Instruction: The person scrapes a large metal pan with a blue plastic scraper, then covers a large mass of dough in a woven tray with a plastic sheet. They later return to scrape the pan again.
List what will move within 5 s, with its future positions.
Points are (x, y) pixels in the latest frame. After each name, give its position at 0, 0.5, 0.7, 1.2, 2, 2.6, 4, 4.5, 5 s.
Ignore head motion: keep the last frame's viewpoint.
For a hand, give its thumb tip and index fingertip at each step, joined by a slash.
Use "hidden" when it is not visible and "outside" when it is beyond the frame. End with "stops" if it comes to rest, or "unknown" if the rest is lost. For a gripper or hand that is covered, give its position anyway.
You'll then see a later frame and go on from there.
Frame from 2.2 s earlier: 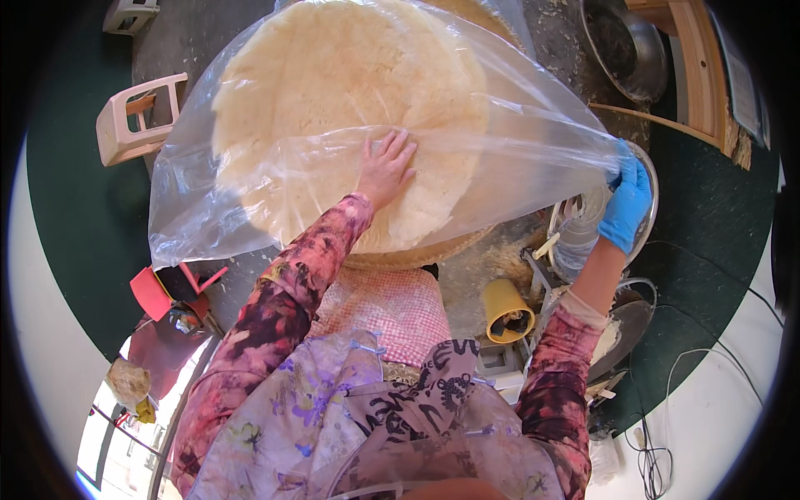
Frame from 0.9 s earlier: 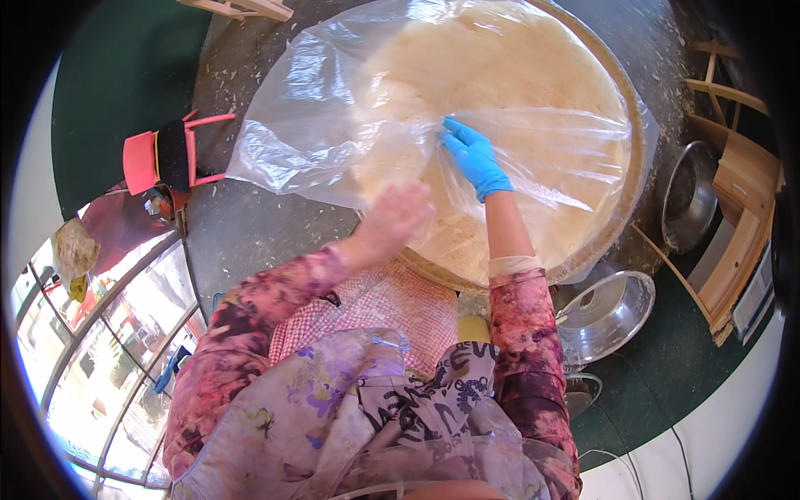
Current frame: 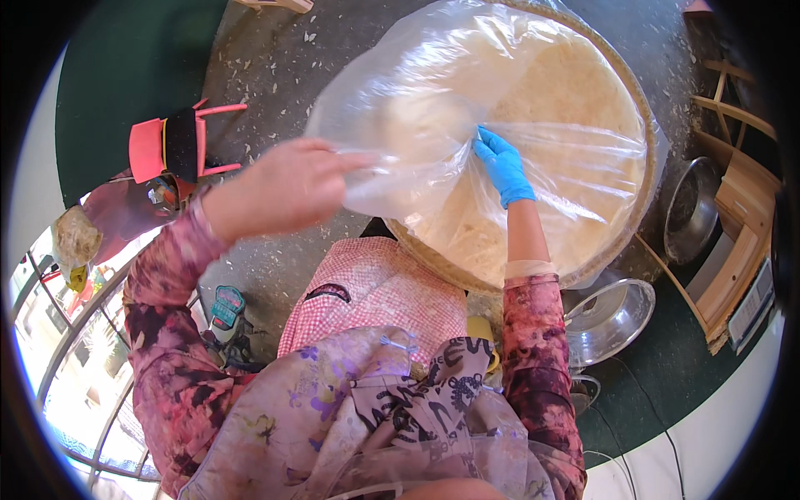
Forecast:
clear plastic sheet: (475, 135) (466, 133) (467, 133) (511, 135) (516, 147) (518, 161) (490, 141) (472, 139) (474, 150)
left hand: (332, 204)/(320, 195) (283, 88)/(281, 93) (264, 97)/(271, 96) (455, 159)/(465, 159) (528, 173)/(526, 180) (523, 180)/(516, 173) (358, 177)/(345, 176) (356, 164)/(362, 163) (371, 232)/(365, 223)
right hand: (476, 143)/(478, 130) (475, 142)/(477, 127) (473, 142)/(476, 127) (467, 148)/(467, 137) (506, 176)/(495, 162) (482, 236)/(475, 223) (517, 222)/(528, 190) stops

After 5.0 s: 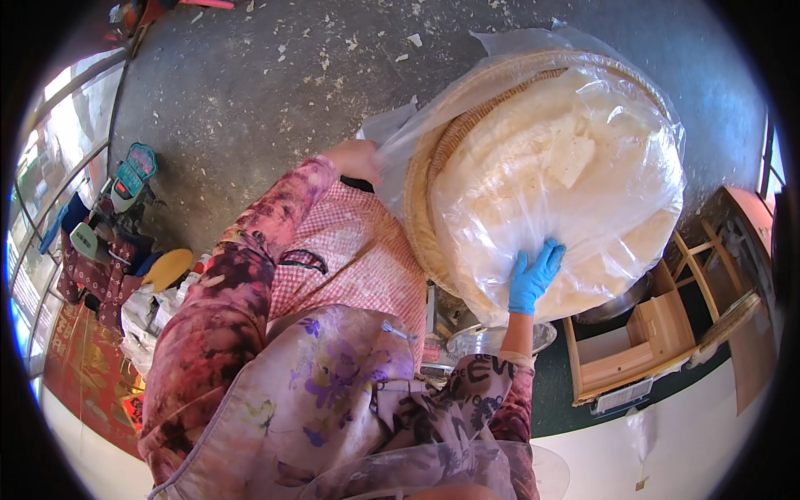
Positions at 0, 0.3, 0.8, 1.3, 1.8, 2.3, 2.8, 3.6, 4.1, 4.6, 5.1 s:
clear plastic sheet: (538, 181) (530, 175) (512, 180) (525, 196) (546, 241) (556, 229) (550, 220) (531, 242) (524, 267) (543, 287) (568, 297)
left hand: (377, 181)/(370, 163) (378, 198)/(382, 191) (351, 224)/(348, 223) (329, 308)/(335, 300) (410, 330)/(407, 321) (565, 200)/(565, 206) (576, 207)/(574, 194) (590, 201)/(583, 177) (588, 211)/(580, 198) (580, 205)/(576, 194) (570, 212)/(571, 206)
right hand: (522, 254)/(552, 241) (524, 255)/(553, 241) (524, 255)/(553, 241) (518, 250)/(550, 238) (516, 243)/(546, 232) (530, 238)/(547, 230) (437, 290)/(428, 278) (436, 289)/(441, 275) (461, 317)/(463, 298) (494, 359)/(498, 331) (542, 391)/(558, 365)

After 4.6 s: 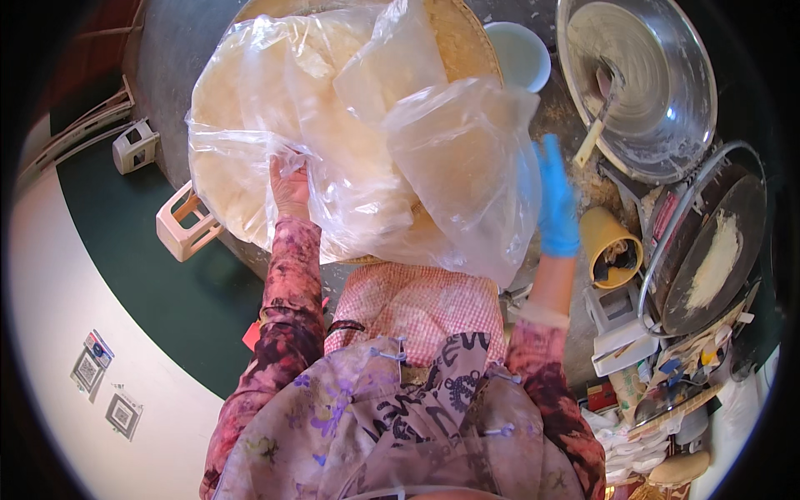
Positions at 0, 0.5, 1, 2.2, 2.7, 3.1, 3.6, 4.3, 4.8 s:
clear plastic sheet: (356, 140) (303, 145) (301, 143) (315, 138) (327, 126) (311, 90) (314, 115) (294, 128) (304, 128)
left hand: (272, 159)/(283, 147) (287, 154)/(292, 146) (302, 165)/(305, 155) (334, 168)/(321, 170) (323, 175)/(312, 186) (325, 180)/(314, 189) (329, 176)/(319, 186) (334, 169)/(325, 180) (337, 164)/(327, 175)
right hand: (566, 162)/(546, 129) (298, 232)/(294, 177) (264, 203)/(261, 192) (301, 42)/(290, 30) outside outside outside outside outside

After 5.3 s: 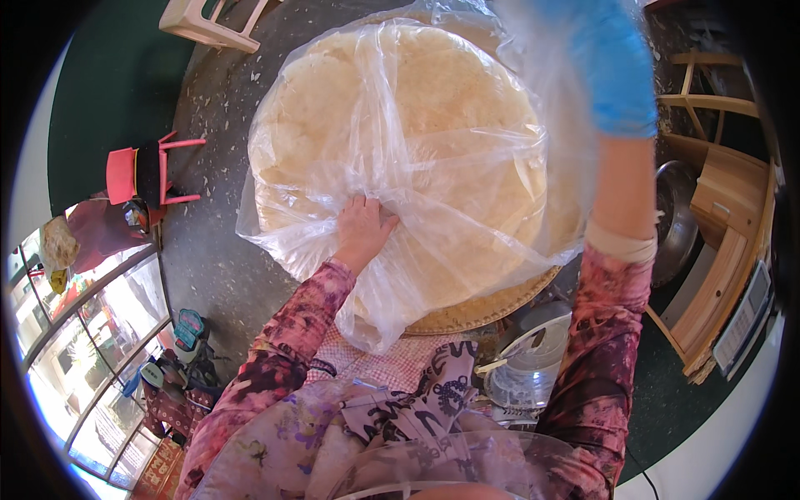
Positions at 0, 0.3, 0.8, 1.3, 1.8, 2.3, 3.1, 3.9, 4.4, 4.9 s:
clear plastic sheet: (406, 169) (410, 170) (398, 174) (395, 161) (401, 165) (420, 165) (411, 156) (359, 95) (357, 86) (347, 93)
left hand: (393, 221)/(376, 209) (396, 225)/(385, 207) (367, 210)/(368, 197) (384, 196)/(379, 198) (376, 226)/(374, 229) (275, 145)/(277, 143) (322, 103)/(336, 121) outside/(290, 2) outside outside
right hand: (569, 6)/outside (399, 252)/(392, 235) (365, 232)/(389, 197) (366, 233)/(377, 223) (377, 231)/(386, 231) (382, 259)/(401, 244) (384, 280)/(413, 266) (384, 280)/(410, 265) (383, 274)/(410, 262) (378, 251)/(400, 234)

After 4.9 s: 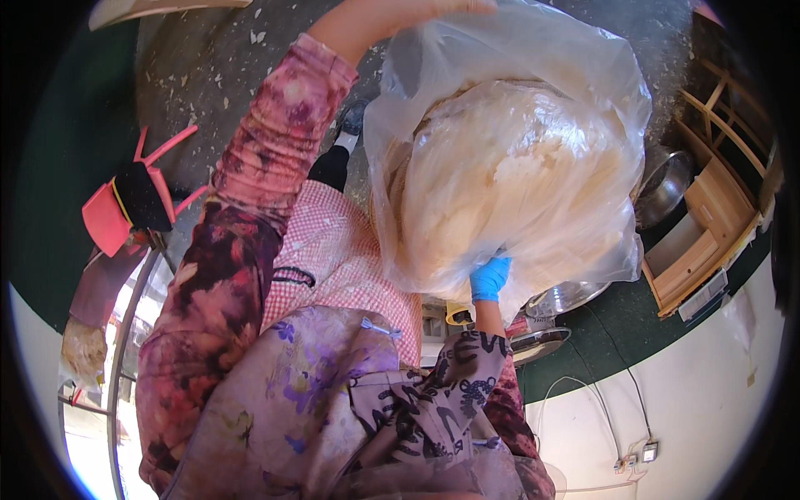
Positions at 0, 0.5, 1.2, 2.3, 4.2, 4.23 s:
clear plastic sheet: (506, 156) (510, 184) (565, 241) (541, 209) (527, 224) (527, 222)
left hand: (514, 10)/outside (620, 110)/(606, 96) (644, 260)/(659, 214) (476, 238)/(482, 233) (484, 210)/(503, 196) (484, 209)/(501, 195)
right hand: (482, 253)/(499, 238) (481, 244)/(496, 232) (484, 235)/(490, 232) (591, 227)/(602, 226) (304, 308)/(303, 301) (306, 310)/(305, 302)

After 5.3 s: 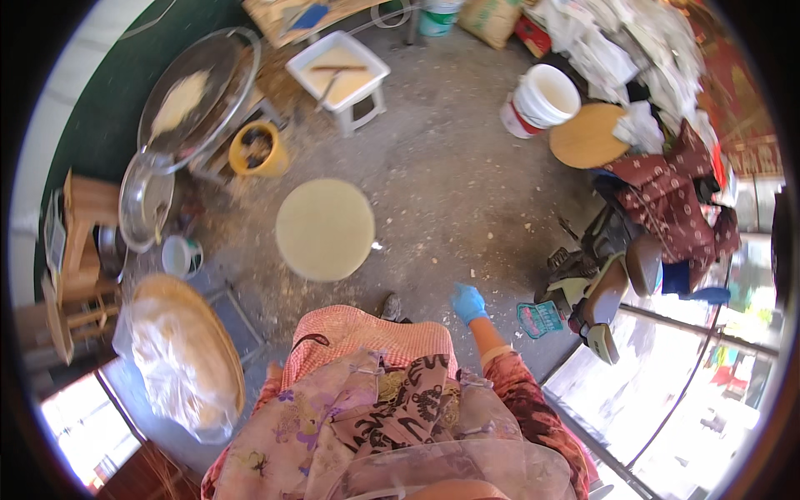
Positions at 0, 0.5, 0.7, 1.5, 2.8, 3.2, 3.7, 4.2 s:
round wooden slatted lid: (590, 135) (590, 135) (590, 135) (591, 138) (438, 91) (154, 168) (101, 413) (173, 387)
left hand: (282, 368)/(275, 363) (344, 264)/(343, 263) (416, 164)/(415, 163) (501, 184)/(491, 188) (393, 279)/(378, 273) (298, 359)/(291, 355) (238, 435)/(233, 443) (208, 409)/(200, 408)
right hand: (452, 295)/(457, 284) (525, 227)/(525, 223) (565, 190)/(569, 188) (599, 160)/(597, 167) (503, 81)/(498, 76) (135, 225)/(137, 192) (103, 418)/(100, 431) (162, 382)/(163, 396)

